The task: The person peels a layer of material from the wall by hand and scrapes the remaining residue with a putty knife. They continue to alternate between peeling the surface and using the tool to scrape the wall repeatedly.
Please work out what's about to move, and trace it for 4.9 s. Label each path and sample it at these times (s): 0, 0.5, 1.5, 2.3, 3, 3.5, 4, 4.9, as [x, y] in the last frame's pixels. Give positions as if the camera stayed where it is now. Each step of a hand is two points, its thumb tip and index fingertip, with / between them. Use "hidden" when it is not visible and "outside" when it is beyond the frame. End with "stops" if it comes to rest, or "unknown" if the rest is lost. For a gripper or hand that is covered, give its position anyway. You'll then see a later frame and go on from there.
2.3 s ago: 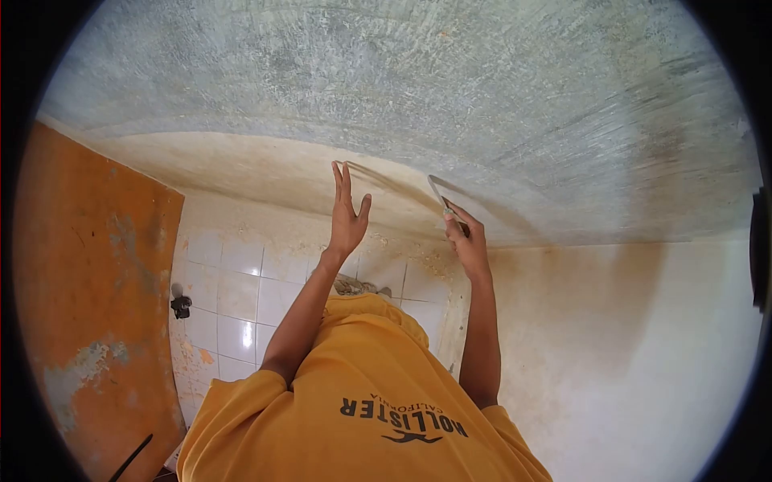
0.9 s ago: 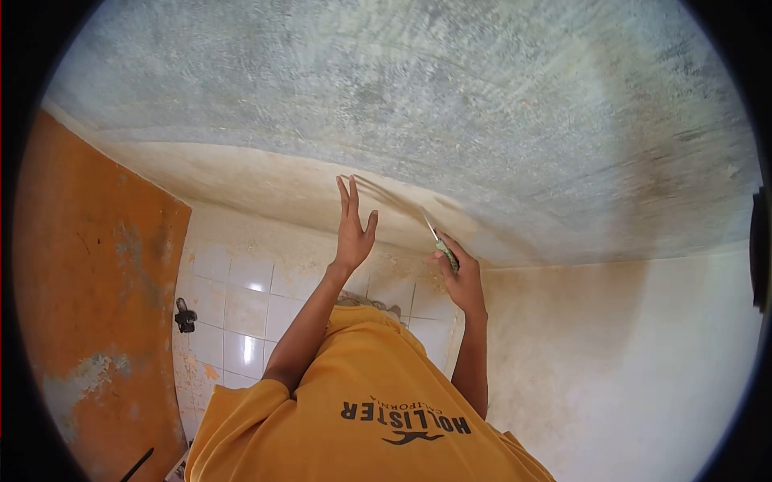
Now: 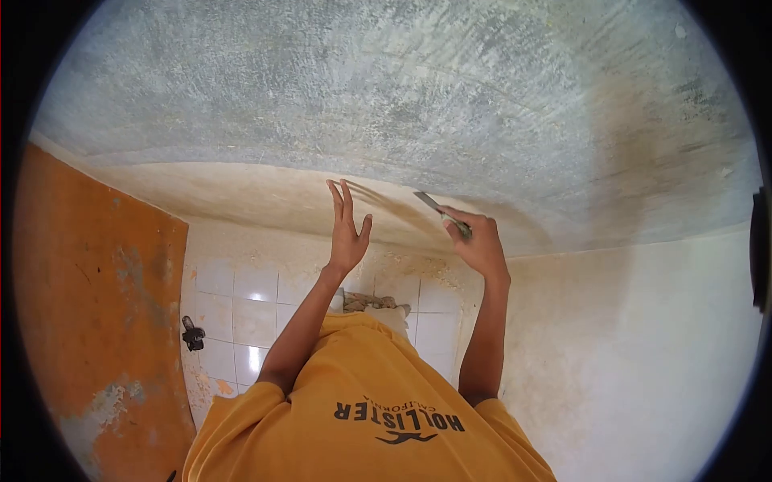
putty knife with green handle: [444, 214] [445, 216] [444, 222] [428, 258] [469, 303] [475, 329] [417, 350] [437, 231]
left hand: [369, 215]/[342, 179] [372, 214]/[346, 177] [376, 214]/[348, 176] [377, 218]/[351, 180] [350, 277]/[333, 241] [355, 317]/[346, 281] [295, 279]/[280, 241] [331, 177]/[291, 145]
right hand: [451, 223]/[444, 207] [450, 225]/[443, 208] [449, 233]/[443, 214] [427, 265]/[428, 251] [467, 303]/[462, 299] [474, 332]/[468, 330] [415, 355]/[413, 349] [427, 230]/[434, 221]

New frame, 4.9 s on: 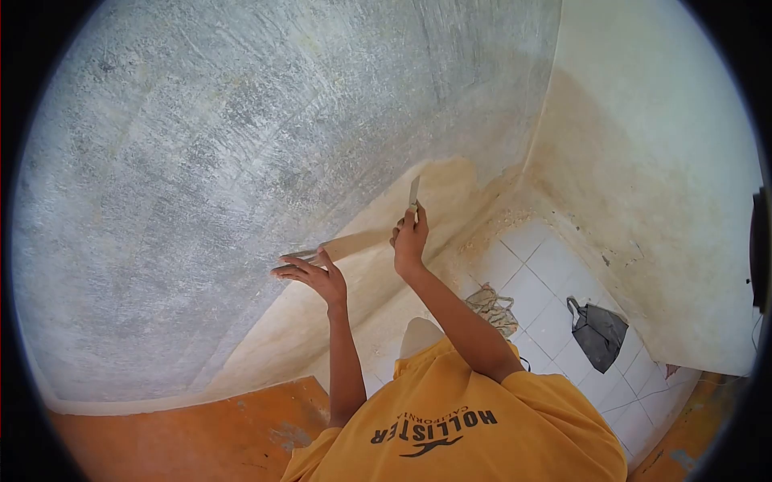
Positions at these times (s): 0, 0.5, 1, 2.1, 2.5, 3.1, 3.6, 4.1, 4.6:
putty knife with green handle: [413, 204] [377, 222] [379, 219] [400, 206] [394, 211] [390, 212] stops
left hand: [321, 250]/[280, 259] [324, 247]/[283, 259] [322, 244]/[286, 261] [337, 238]/[296, 260] [340, 237]/[295, 258] unknown
right hand: [404, 211]/[406, 201] [376, 229]/[383, 215] [372, 226]/[377, 213] [395, 208]/[398, 203] [391, 215]/[391, 210] [389, 218]/[389, 213] [386, 215]/[384, 210] [380, 219]/[379, 213] [385, 212]/[382, 208]

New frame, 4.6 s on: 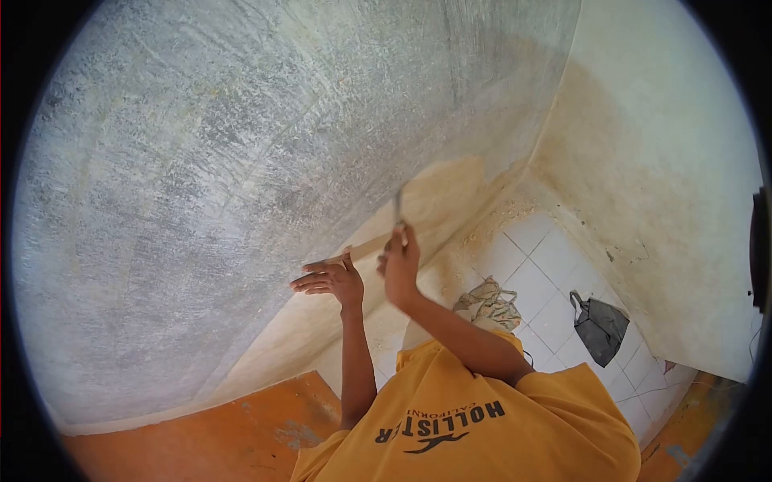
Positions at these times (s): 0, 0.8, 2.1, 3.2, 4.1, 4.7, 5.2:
putty knife with green handle: [398, 221] [404, 222] [402, 223] [414, 209] [389, 229] [400, 226] [402, 221]
right hand: [396, 226]/[392, 219] [402, 226]/[401, 221] [397, 229]/[394, 222] [413, 212]/[407, 209] [389, 237]/[385, 230] [403, 227]/[398, 223] [406, 225]/[398, 222]

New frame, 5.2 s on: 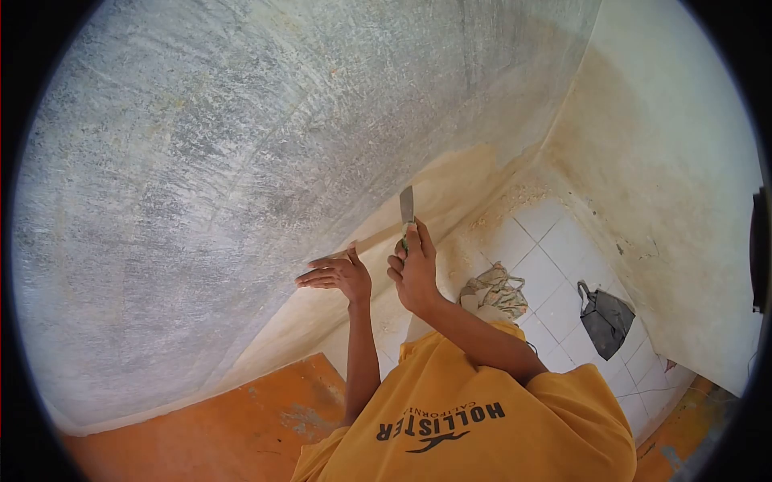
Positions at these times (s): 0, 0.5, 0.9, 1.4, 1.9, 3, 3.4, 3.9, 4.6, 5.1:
putty knife with green handle: [408, 219] [411, 213] [404, 223] [391, 234] [411, 211] [404, 219] [433, 224] [411, 200] [416, 203] [504, 241]
right hand: [412, 223]/[404, 220] [407, 221]/[400, 219] [406, 231]/[398, 224] [394, 241]/[386, 238] [414, 214]/[406, 210] [407, 222]/[402, 220] [436, 235]/[433, 222] [421, 210]/[411, 195] [426, 213]/[417, 197] [507, 250]/[503, 220]

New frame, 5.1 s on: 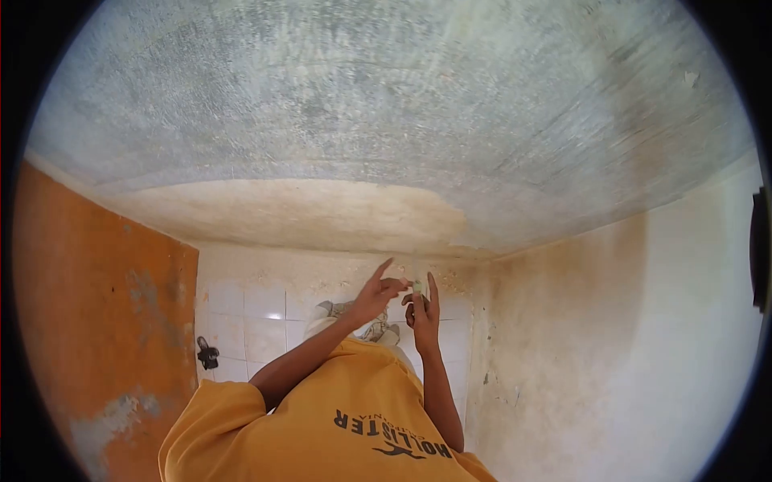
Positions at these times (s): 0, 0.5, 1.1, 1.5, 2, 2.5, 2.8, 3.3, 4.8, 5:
putty knife with green handle: [417, 287] [423, 301] [450, 213] [452, 212] [437, 219] [443, 213] [383, 207] [437, 216] [471, 247] [444, 215]
left hand: [402, 283]/[395, 262] [420, 290]/[411, 273] [459, 226]/[442, 204] [458, 224]/[438, 203] [448, 228]/[429, 214] [455, 222]/[433, 208] [396, 211]/[375, 202] [447, 220]/[428, 205] [376, 274]/[373, 262] [371, 273]/[374, 263]
right hand: [414, 294]/[429, 273] [434, 309]/[438, 288] [477, 269]/[477, 253] [493, 231]/[486, 215] [498, 232]/[490, 217] [500, 213]/[491, 200] [491, 216]/[485, 204] [483, 211]/[483, 203] [473, 252]/[465, 236] [449, 223]/[440, 209]

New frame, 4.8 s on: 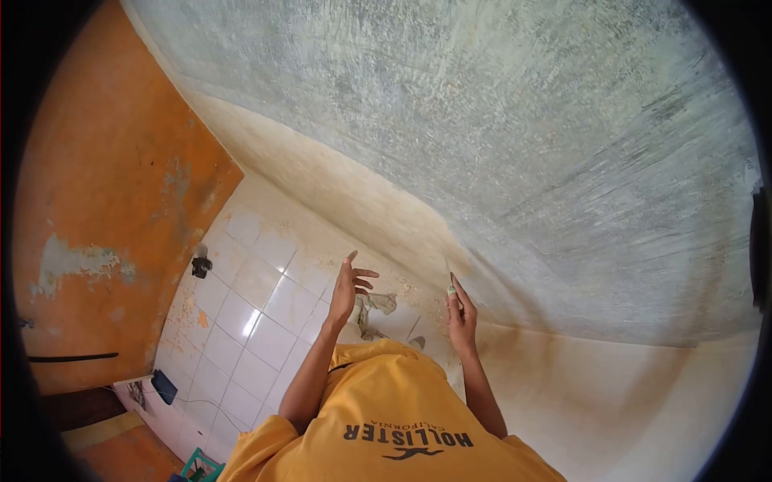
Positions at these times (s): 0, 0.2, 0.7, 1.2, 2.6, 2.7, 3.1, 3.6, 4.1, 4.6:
putty knife with green handle: [451, 286] [441, 242] [438, 239] [447, 254] [448, 256] [444, 263] [446, 257] [453, 257] stops
left hand: [347, 259]/[357, 252] [345, 257]/[358, 253] [339, 239]/[354, 236] [325, 236]/[341, 235] [334, 209]/[350, 214] [335, 203]/[352, 207] [348, 168]/[343, 161] [366, 187]/[355, 162] [374, 191]/[359, 161] [374, 192]/[357, 162]
right hand: [450, 292]/[452, 273] [440, 251]/[440, 235] [441, 251]/[442, 235] [440, 268]/[441, 254] [443, 264]/[448, 255] [439, 270]/[446, 262] [441, 262]/[446, 254] [446, 265]/[453, 256] stops

